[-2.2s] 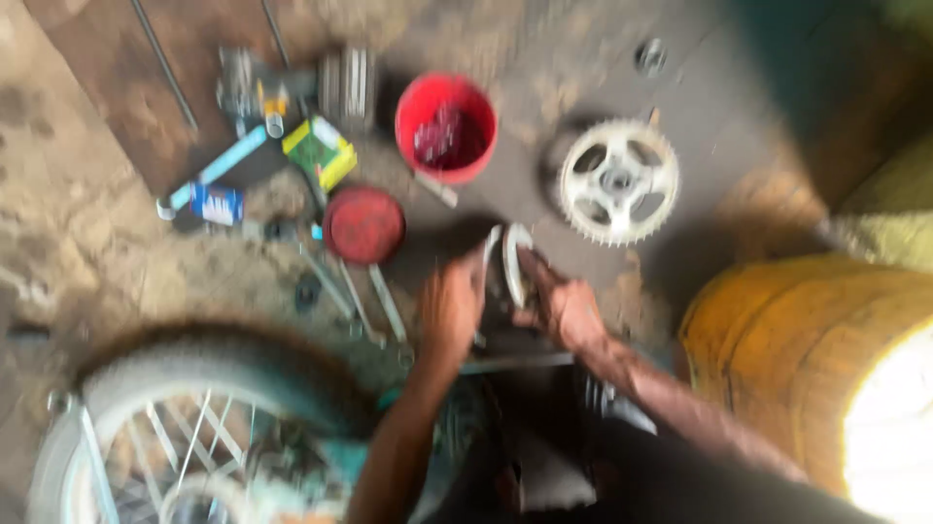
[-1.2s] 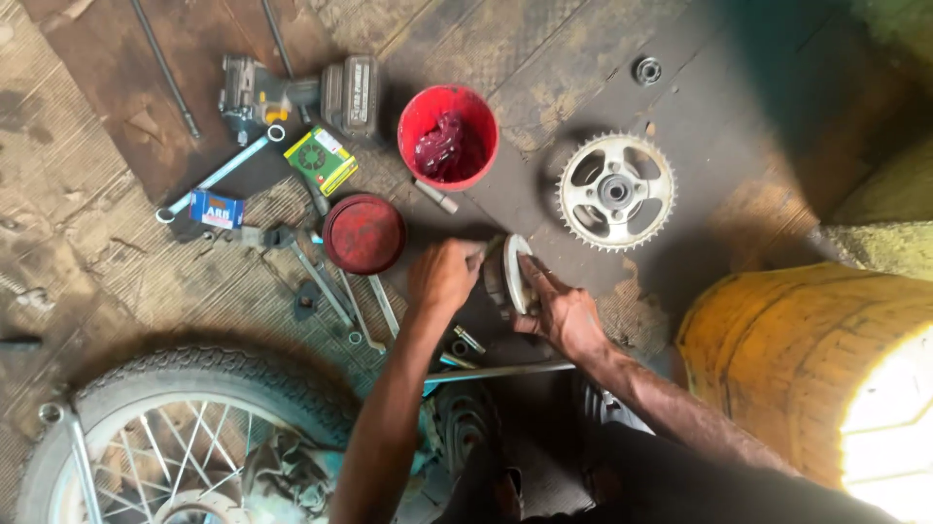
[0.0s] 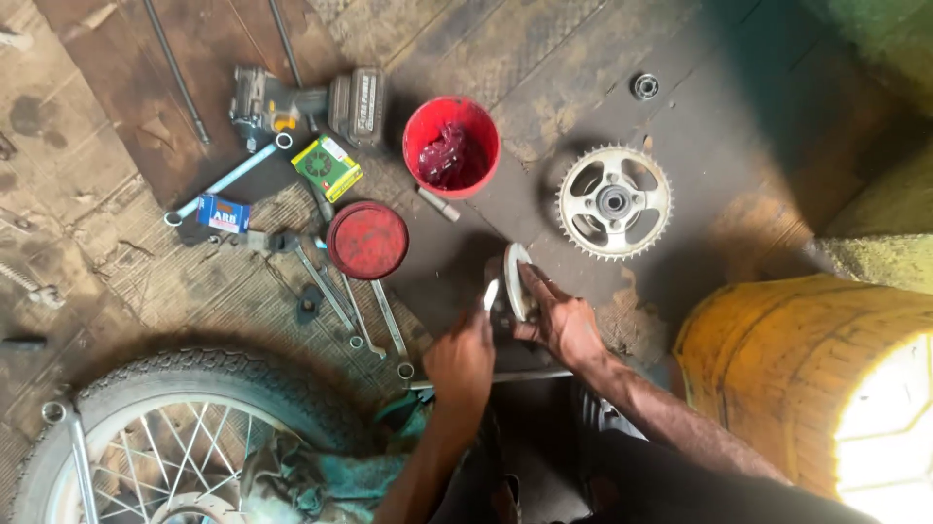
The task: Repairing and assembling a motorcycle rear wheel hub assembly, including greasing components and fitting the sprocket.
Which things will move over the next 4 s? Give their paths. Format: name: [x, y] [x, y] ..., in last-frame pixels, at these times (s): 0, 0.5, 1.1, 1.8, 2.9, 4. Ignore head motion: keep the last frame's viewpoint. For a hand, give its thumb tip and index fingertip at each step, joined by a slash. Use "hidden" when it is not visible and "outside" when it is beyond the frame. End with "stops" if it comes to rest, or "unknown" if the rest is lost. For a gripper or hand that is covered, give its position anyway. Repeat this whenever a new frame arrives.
round metal drum brake panel with shoes and lever: [513, 282] [538, 299] [515, 276] [545, 283] [524, 301] [526, 303]
knife with pale yellowish handle: [487, 306] [500, 300] [483, 297] [497, 288] [493, 299] [492, 295]
left hand: [487, 318]/[479, 298] [498, 309]/[497, 306] [485, 294]/[485, 288] [502, 289]/[496, 280] [495, 303]/[491, 286] [488, 315]/[492, 278]
right hand: [512, 330]/[527, 258] [561, 287]/[554, 276] [507, 345]/[528, 265] [543, 293]/[551, 261] [518, 332]/[525, 288] [521, 344]/[530, 273]

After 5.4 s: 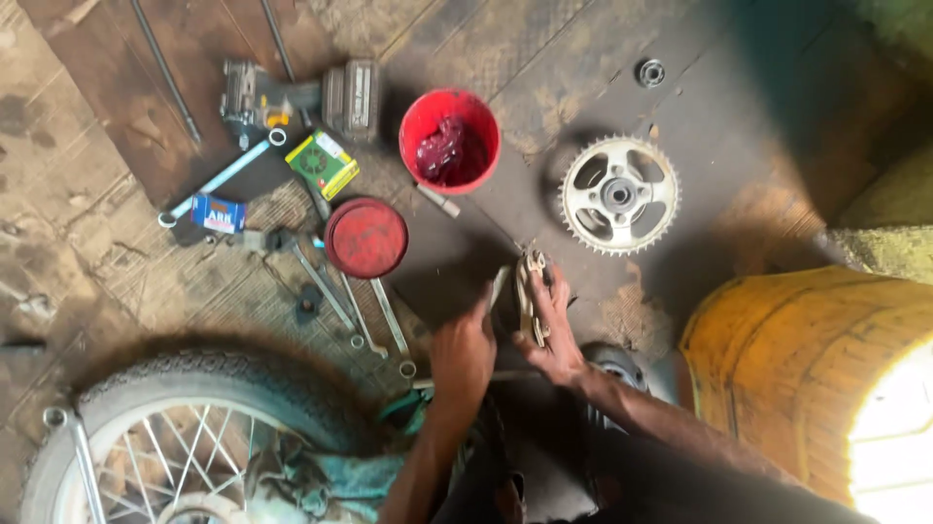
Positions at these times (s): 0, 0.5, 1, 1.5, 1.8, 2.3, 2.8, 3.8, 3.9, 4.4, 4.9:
round metal drum brake panel with shoes and lever: [526, 298] [528, 297] [528, 300] [527, 291] [522, 292] [525, 286] [525, 294] [531, 283] [532, 284] [532, 282] [540, 259]
knife with pale yellowish handle: [494, 294] [499, 292] [495, 293] [491, 275] [479, 279] [494, 283] [491, 285] [506, 295] [501, 278] [506, 292] [513, 263]
left hand: [485, 314]/[488, 282] [493, 310]/[498, 274] [489, 298]/[494, 271] [482, 306]/[488, 263] [473, 300]/[473, 270] [484, 320]/[491, 274] [494, 299]/[493, 271] [509, 322]/[505, 289] [498, 304]/[499, 269] [509, 324]/[504, 282] [517, 283]/[514, 244]
right hand: [514, 332]/[535, 264] [512, 336]/[536, 269] [515, 344]/[538, 278] [512, 332]/[535, 265] [513, 330]/[534, 262] [513, 325]/[532, 261] [516, 335]/[531, 266] [529, 314]/[537, 250] [528, 317]/[536, 252] [527, 311]/[538, 250] [538, 245]/[543, 210]

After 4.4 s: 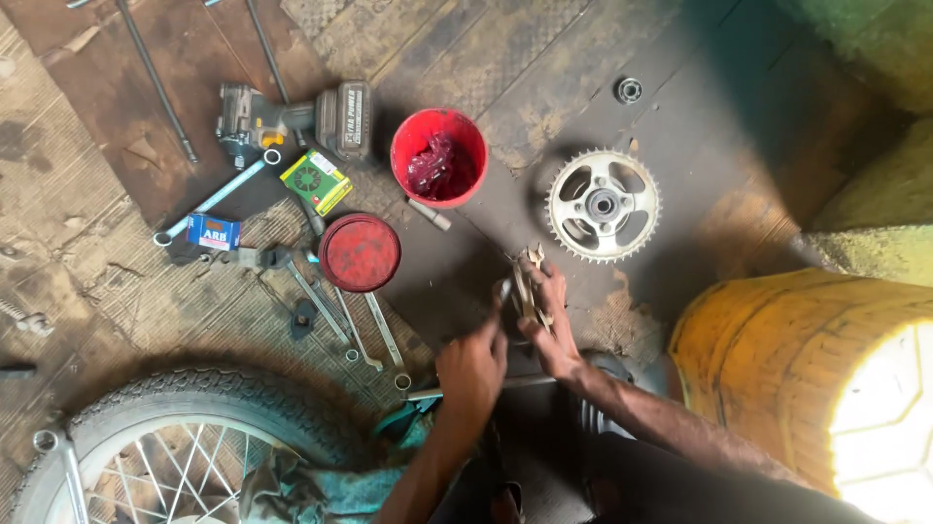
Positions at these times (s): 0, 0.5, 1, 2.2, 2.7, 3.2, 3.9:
round metal drum brake panel with shoes and lever: [525, 294] [532, 271] [517, 251] [500, 228] [502, 222] [508, 232] [501, 225]
knife with pale yellowish handle: [500, 304] [506, 276] [487, 247] [466, 216] [481, 207] [483, 227] [475, 214]
left hand: [504, 336]/[498, 295] [511, 295]/[506, 257] [487, 263]/[478, 243] [467, 235]/[466, 208] [476, 223]/[475, 202] [486, 245]/[481, 215] [477, 234]/[470, 203]
right hand: [521, 323]/[529, 263] [530, 258]/[534, 224] [522, 238]/[525, 203] [498, 223]/[509, 190] [497, 217]/[508, 182] [504, 216]/[518, 181] [510, 217]/[516, 191]

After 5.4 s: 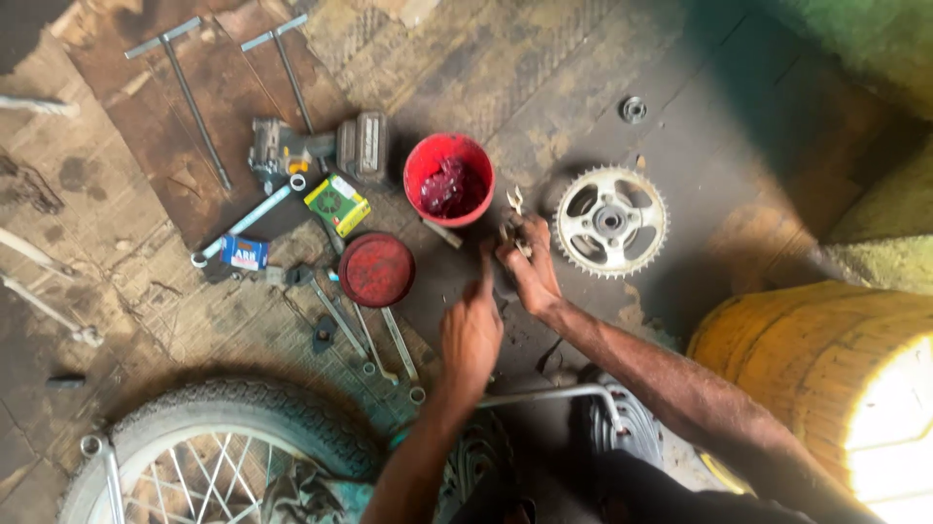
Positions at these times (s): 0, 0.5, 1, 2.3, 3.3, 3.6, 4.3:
left hand: [488, 304]/[482, 244] [486, 277]/[474, 235] [484, 291]/[473, 255] [487, 292]/[480, 256] [489, 262]/[481, 237] [500, 284]/[487, 249] [500, 279]/[489, 243]
right hand: [505, 257]/[510, 213] [508, 260]/[514, 222] [504, 265]/[509, 222] [503, 267]/[504, 222] [511, 252]/[513, 225] [504, 257]/[515, 226] [510, 242]/[525, 226]

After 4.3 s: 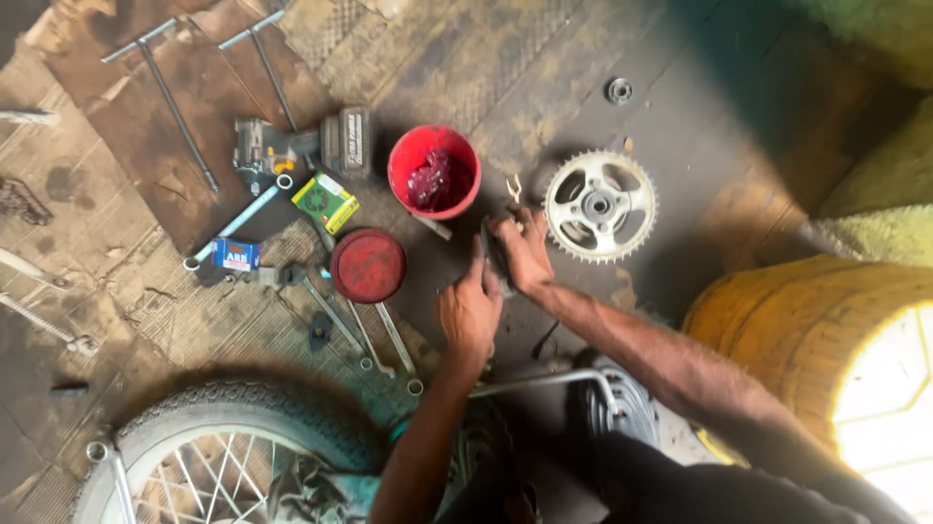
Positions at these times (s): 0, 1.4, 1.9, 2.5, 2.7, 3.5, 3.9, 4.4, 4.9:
knife with pale yellowish handle: [481, 262] [495, 277] [483, 249] [489, 263] [493, 289] [487, 284] [482, 281] [479, 282] [472, 281]
left hand: [490, 270]/[478, 234] [495, 294]/[484, 270] [488, 269]/[476, 236] [496, 280]/[484, 251] [497, 320]/[484, 291] [493, 295]/[480, 286] [485, 289]/[477, 282] [480, 297]/[470, 278] [480, 286]/[470, 259]
right hand: [499, 233]/[514, 215] [517, 218]/[517, 212] [507, 225]/[521, 214] [503, 228]/[523, 212] [512, 224]/[519, 211] [502, 230]/[498, 229] [490, 230]/[503, 212] [493, 238]/[505, 216] [481, 249]/[500, 220]

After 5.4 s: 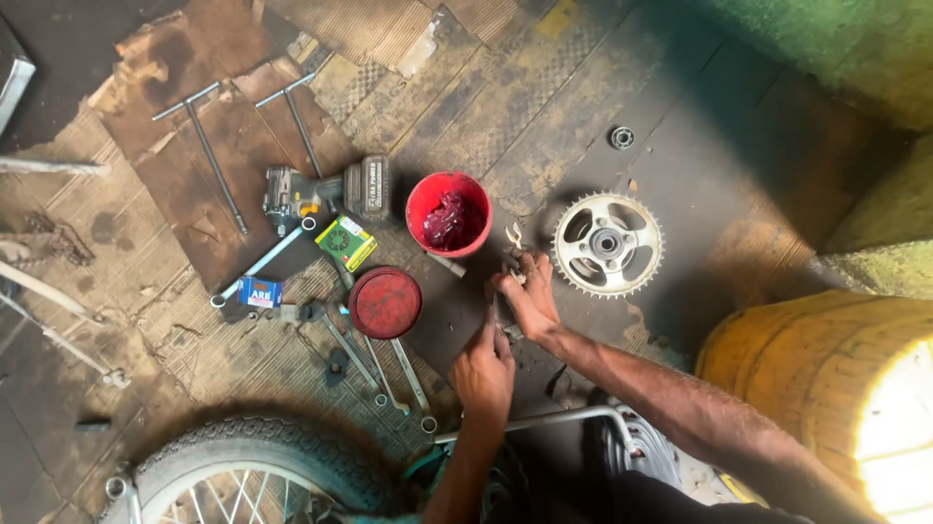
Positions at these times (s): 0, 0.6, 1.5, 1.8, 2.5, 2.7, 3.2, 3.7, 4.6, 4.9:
round metal drum brake panel with shoes and lever: [509, 291] [520, 291] [528, 297] [528, 297] [531, 303] [532, 306] [522, 310] [527, 322] [534, 309] [534, 312]
knife with pale yellowish handle: [491, 313] [502, 314] [509, 317] [509, 321] [496, 306] [504, 312] [500, 316] [500, 331] [473, 341] [495, 303]
left hand: [499, 322]/[488, 291] [510, 326]/[498, 294] [516, 337]/[505, 305] [512, 332]/[506, 305] [498, 317]/[488, 288] [512, 330]/[504, 296] [510, 316]/[501, 291] [507, 334]/[500, 308] [476, 332]/[460, 313] [499, 324]/[489, 297]
right hand: [499, 278]/[511, 246] [514, 283]/[519, 247] [523, 306]/[524, 260] [527, 305]/[526, 259] [541, 328]/[531, 269] [538, 336]/[529, 270] [527, 349]/[521, 287] [531, 352]/[522, 292] [549, 341]/[536, 276] [541, 348]/[537, 283]

